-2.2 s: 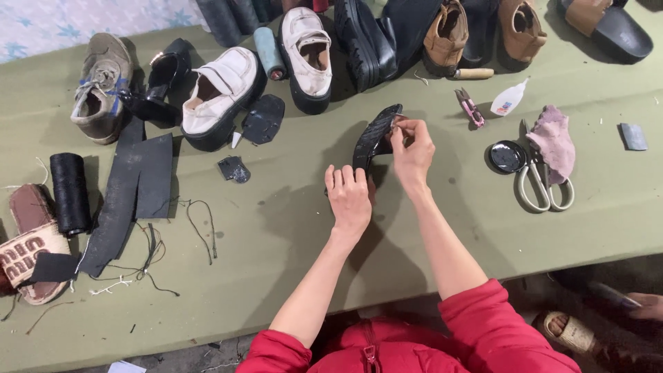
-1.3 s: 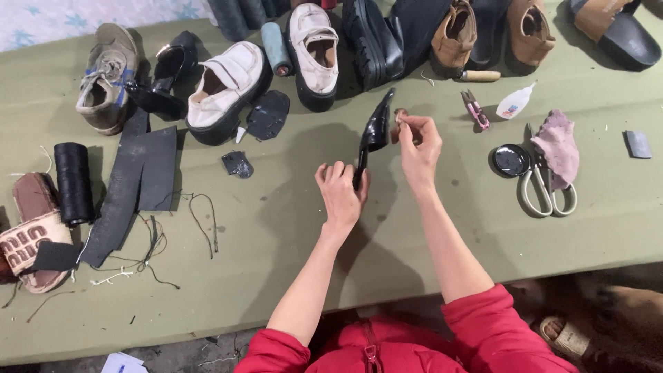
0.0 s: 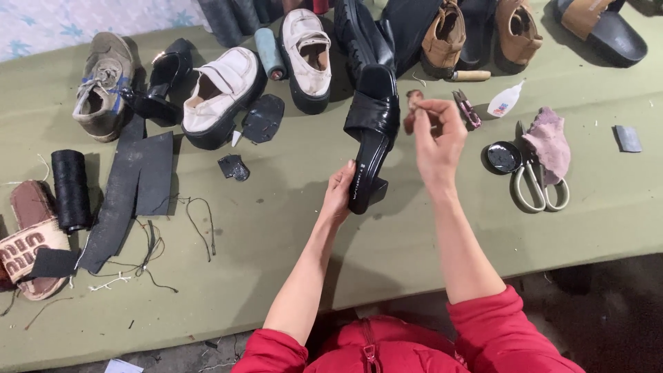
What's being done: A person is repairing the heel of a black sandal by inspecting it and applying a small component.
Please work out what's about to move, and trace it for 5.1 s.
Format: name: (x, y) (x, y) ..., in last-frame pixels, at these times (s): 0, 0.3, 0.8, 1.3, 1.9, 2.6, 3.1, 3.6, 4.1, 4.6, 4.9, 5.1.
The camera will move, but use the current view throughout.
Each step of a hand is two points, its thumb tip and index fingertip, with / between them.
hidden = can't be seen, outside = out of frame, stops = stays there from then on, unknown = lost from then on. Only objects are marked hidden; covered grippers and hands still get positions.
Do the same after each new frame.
black block-heeled sandal: (372, 137) (370, 139) (364, 144) (350, 138) (358, 135) (347, 140) (346, 141) (348, 143) (350, 144) (347, 144) (351, 140) (352, 140)
small brown applicator sponge: (412, 107) (397, 110) (379, 117) (401, 131) (364, 142) (360, 181) (363, 168) (404, 155) (357, 185) (378, 150) (358, 154) (359, 156)
left hand: (354, 161)/(364, 173) (354, 157)/(374, 173) (353, 161)/(367, 175) (341, 154)/(358, 168) (350, 158)/(359, 174) (339, 156)/(354, 165) (334, 148)/(358, 156) (354, 167)/(359, 149) (337, 161)/(365, 148) (345, 159)/(367, 152) (350, 164)/(368, 157) (351, 163)/(368, 157)
right hand: (420, 110)/(417, 105) (400, 118)/(398, 113) (383, 128)/(382, 125) (408, 136)/(406, 132) (372, 151)/(369, 149) (367, 193)/(364, 189) (366, 177)/(365, 176) (411, 163)/(408, 156) (360, 190)/(359, 189) (383, 161)/(382, 156) (367, 160)/(362, 150) (364, 166)/(358, 157)

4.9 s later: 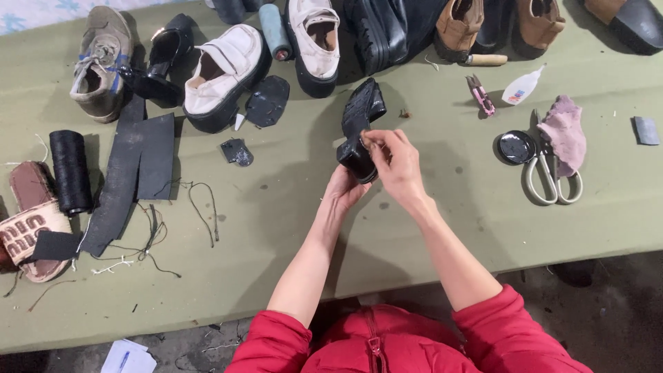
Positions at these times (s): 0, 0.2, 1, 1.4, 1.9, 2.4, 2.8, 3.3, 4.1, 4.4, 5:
black block-heeled sandal: (357, 124) (358, 125) (370, 128) (376, 127) (381, 132) (383, 135) (382, 136) (382, 136) (365, 132) stops
small brown applicator sponge: (366, 139) (366, 142) (370, 155) (413, 103) (428, 92) (431, 95) (427, 113) (423, 132) (392, 129) (391, 121) (364, 151)
left hand: (355, 150)/(375, 143) (357, 149)/(374, 143) (362, 157)/(373, 152) (371, 159)/(378, 145) (369, 165)/(375, 150) (372, 171)/(379, 156) (375, 167)/(381, 157) (369, 164)/(380, 167) (349, 159)/(371, 149) (356, 151)/(373, 145) (356, 146)/(364, 156)
right hand: (375, 146)/(369, 135) (371, 152)/(365, 142) (373, 168)/(368, 160) (418, 117)/(415, 108) (431, 105)/(432, 95) (433, 105)/(429, 100) (422, 113)/(419, 106) (427, 116)/(422, 112) (394, 125)/(396, 115) (394, 130)/(390, 119) (370, 162)/(365, 156)

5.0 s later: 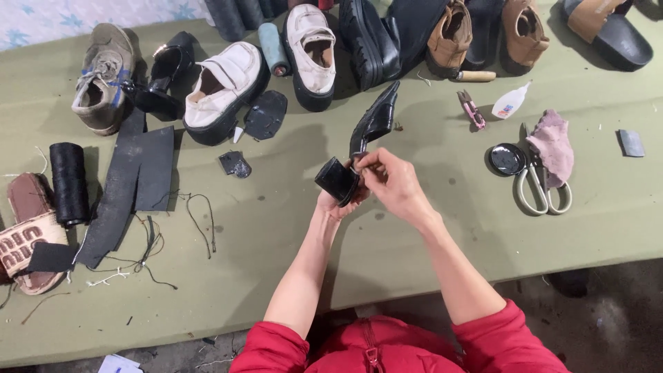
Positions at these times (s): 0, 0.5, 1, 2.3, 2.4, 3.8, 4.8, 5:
black block-heeled sandal: (359, 141) (355, 138) (353, 140) (379, 138) (381, 136) (409, 147) (366, 122) (383, 135)
small brown applicator sponge: (358, 163) (356, 183) (338, 210) (400, 122) (407, 117) (426, 100) (455, 123) (451, 150)
left hand: (351, 158)/(359, 168) (354, 155)/(364, 166) (355, 155)/(365, 167) (370, 182)/(372, 149) (371, 181)/(373, 149) (379, 185)/(393, 163) (359, 170)/(357, 142) (373, 174)/(358, 141)
right hand: (364, 174)/(360, 167) (363, 193)/(358, 188) (344, 220)/(339, 213) (405, 132)/(402, 126) (409, 128)/(407, 124) (429, 90)/(423, 95) (461, 122)/(457, 119) (458, 150)/(451, 147)

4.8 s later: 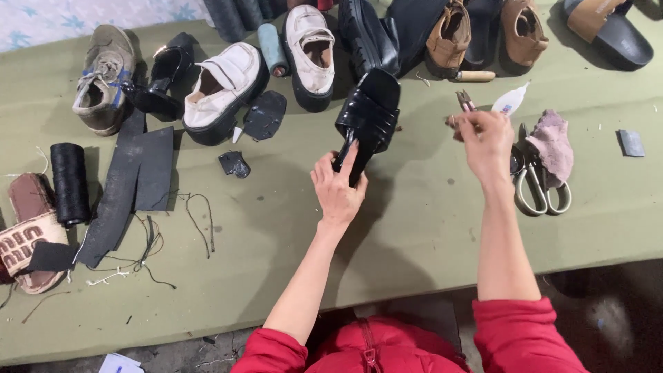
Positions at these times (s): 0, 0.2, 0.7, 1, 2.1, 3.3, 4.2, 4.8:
black block-heeled sandal: (365, 124) (382, 137) (383, 147) (376, 133) (372, 137) (381, 150) (389, 155) (388, 156)
small brown applicator sponge: (454, 125) (450, 152) (437, 165) (438, 164) (441, 166) (441, 165) (528, 149) (493, 150)
left hand: (358, 172)/(356, 144) (372, 176)/(357, 143) (369, 179)/(348, 155) (368, 176)/(340, 158) (360, 169)/(339, 161) (389, 195)/(366, 165) (400, 203)/(378, 170) (403, 205)/(378, 168)
right hand: (460, 124)/(456, 121) (457, 151)/(450, 149) (446, 166)/(441, 164) (449, 165)/(443, 163) (455, 168)/(449, 165) (453, 166)/(447, 164) (539, 153)/(534, 150) (508, 159)/(508, 156)

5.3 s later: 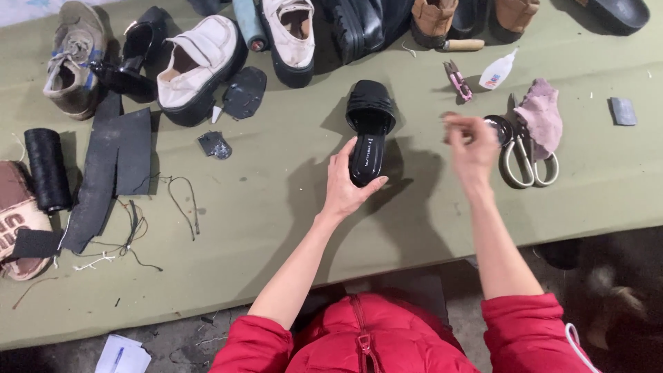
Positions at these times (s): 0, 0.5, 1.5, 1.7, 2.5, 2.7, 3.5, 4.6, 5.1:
small brown applicator sponge: (449, 124) (372, 128) (364, 138) (362, 152) (384, 123) (379, 129) (376, 85) (388, 83) (363, 81)
right hand: (452, 126)/(448, 121) (379, 136)/(374, 132) (374, 146)/(369, 143) (372, 159)/(366, 156) (391, 130)/(390, 127) (386, 136)/(383, 133) (385, 91)/(380, 89) (397, 83)/(396, 89) (372, 88)/(372, 86)

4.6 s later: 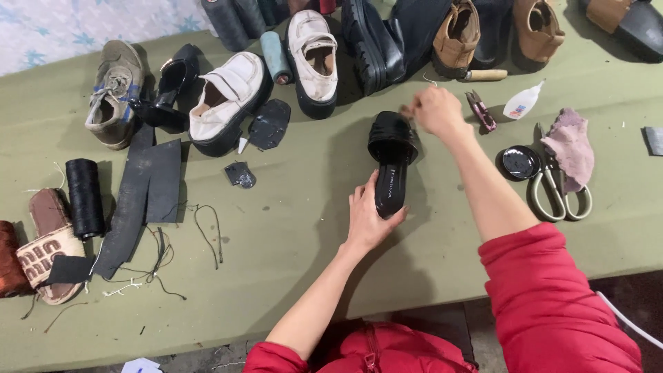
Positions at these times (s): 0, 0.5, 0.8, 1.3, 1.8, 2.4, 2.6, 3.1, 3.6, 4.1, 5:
small brown applicator sponge: (407, 112) (382, 109) (396, 109) (374, 115) (405, 125) (422, 134) (404, 121) hidden hidden hidden (420, 134)
left hand: (409, 213)/(378, 173) (409, 213)/(378, 172) (410, 213)/(378, 172) (407, 212)/(377, 171) (409, 211)/(378, 170) (410, 211)/(376, 171) (405, 211)/(375, 172) (406, 212)/(376, 171) (406, 212)/(377, 171) (407, 213)/(378, 172) (399, 203)/(369, 172)
right hand: (416, 112)/(416, 117) (391, 116)/(391, 114) (404, 117)/(404, 116) (382, 119)/(380, 122) (407, 132)/(407, 133) (430, 136)/(430, 139) (407, 129)/(408, 129) (382, 128)/(376, 136) (370, 132)/(366, 140) (355, 145)/(354, 149) (425, 138)/(424, 134)

